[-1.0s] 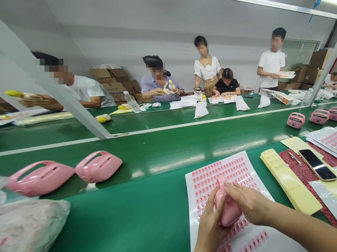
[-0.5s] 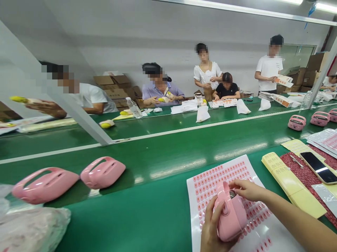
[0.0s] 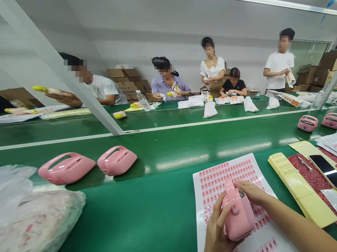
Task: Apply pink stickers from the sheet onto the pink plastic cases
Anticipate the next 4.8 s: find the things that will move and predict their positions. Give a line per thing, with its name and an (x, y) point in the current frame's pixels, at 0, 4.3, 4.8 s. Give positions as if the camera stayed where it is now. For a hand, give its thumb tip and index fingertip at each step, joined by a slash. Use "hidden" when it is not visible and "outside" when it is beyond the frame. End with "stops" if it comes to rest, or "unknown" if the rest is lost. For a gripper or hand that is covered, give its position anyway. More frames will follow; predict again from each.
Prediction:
pink plastic case with handle: (237, 212) (261, 132) (261, 132)
right hand: (234, 184)/(233, 193) (299, 167)/(291, 160) (299, 166)/(296, 159)

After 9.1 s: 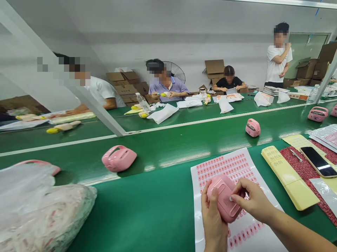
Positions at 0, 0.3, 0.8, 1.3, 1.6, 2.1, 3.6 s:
pink plastic case with handle: (224, 198) (225, 196) (220, 192) (212, 192) (205, 196) (199, 196) (198, 199)
left hand: (214, 186)/(210, 181) (215, 186)/(210, 181) (203, 188)/(209, 177) (196, 195)/(203, 182) (189, 196)/(199, 182) (182, 202)/(192, 186) (188, 204)/(199, 188)
right hand: (231, 198)/(234, 199) (234, 195)/(234, 200) (279, 155)/(279, 157) (272, 160)/(269, 156) (225, 159)/(222, 153) (218, 161)/(214, 162) (208, 191)/(202, 195)

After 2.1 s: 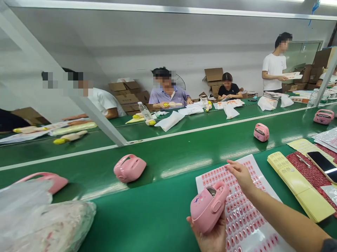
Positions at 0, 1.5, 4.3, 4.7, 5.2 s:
pink plastic case with handle: (209, 208) (209, 211) (230, 198) (242, 202) (249, 206)
left hand: (190, 215)/(200, 197) (197, 217)/(207, 199) (227, 204)/(216, 191) (250, 215)/(225, 195) (258, 221)/(235, 198)
right hand: (226, 169)/(221, 170) (219, 202)/(212, 207) (227, 158)/(228, 161) (234, 192)/(234, 193) (243, 198)/(243, 199)

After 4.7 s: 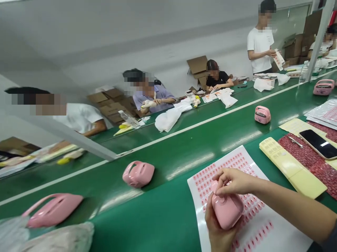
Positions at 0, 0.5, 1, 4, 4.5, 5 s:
pink plastic case with handle: (226, 206) (231, 213) (229, 214) (231, 129) stops
pink plastic case with handle: (138, 174) (138, 174) (138, 174) (138, 174) (138, 174) (161, 179)
left hand: (239, 214)/(211, 199) (247, 219)/(222, 200) (246, 219)/(221, 201) unknown
right hand: (216, 197)/(216, 199) (228, 200)/(228, 202) (231, 201)/(230, 204) (283, 151)/(281, 154) (279, 149)/(280, 153) (265, 152)/(264, 149)

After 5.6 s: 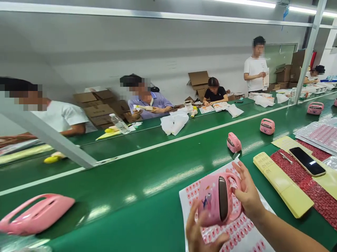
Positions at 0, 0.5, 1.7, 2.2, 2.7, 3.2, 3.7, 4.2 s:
pink plastic case with handle: (219, 200) (218, 223) (219, 214) (199, 219) (182, 223) (172, 229) (187, 225) (190, 223)
left hand: (213, 228)/(203, 213) (202, 220)/(209, 206) (207, 208)/(208, 206) unknown
right hand: (232, 190)/(237, 162) (234, 189)/(234, 181) (229, 210)/(228, 214) (269, 166)/(269, 169) (237, 175)/(232, 168) (207, 178)/(206, 179) (195, 207)/(196, 214) (201, 209)/(201, 215)

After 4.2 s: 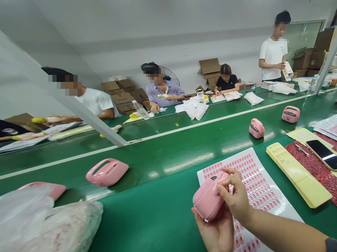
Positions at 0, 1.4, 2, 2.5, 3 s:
pink plastic case with handle: (210, 197) (226, 204) (233, 208) (238, 213) (225, 147)
left hand: (200, 207)/(212, 191) (238, 215)/(209, 193) (243, 221)/(216, 196) (251, 233)/(227, 206) (228, 196)/(223, 183)
right hand: (219, 186)/(220, 191) (223, 198)/(226, 197) (231, 201)/(232, 202) (229, 180)/(230, 185) (233, 139)/(233, 143)

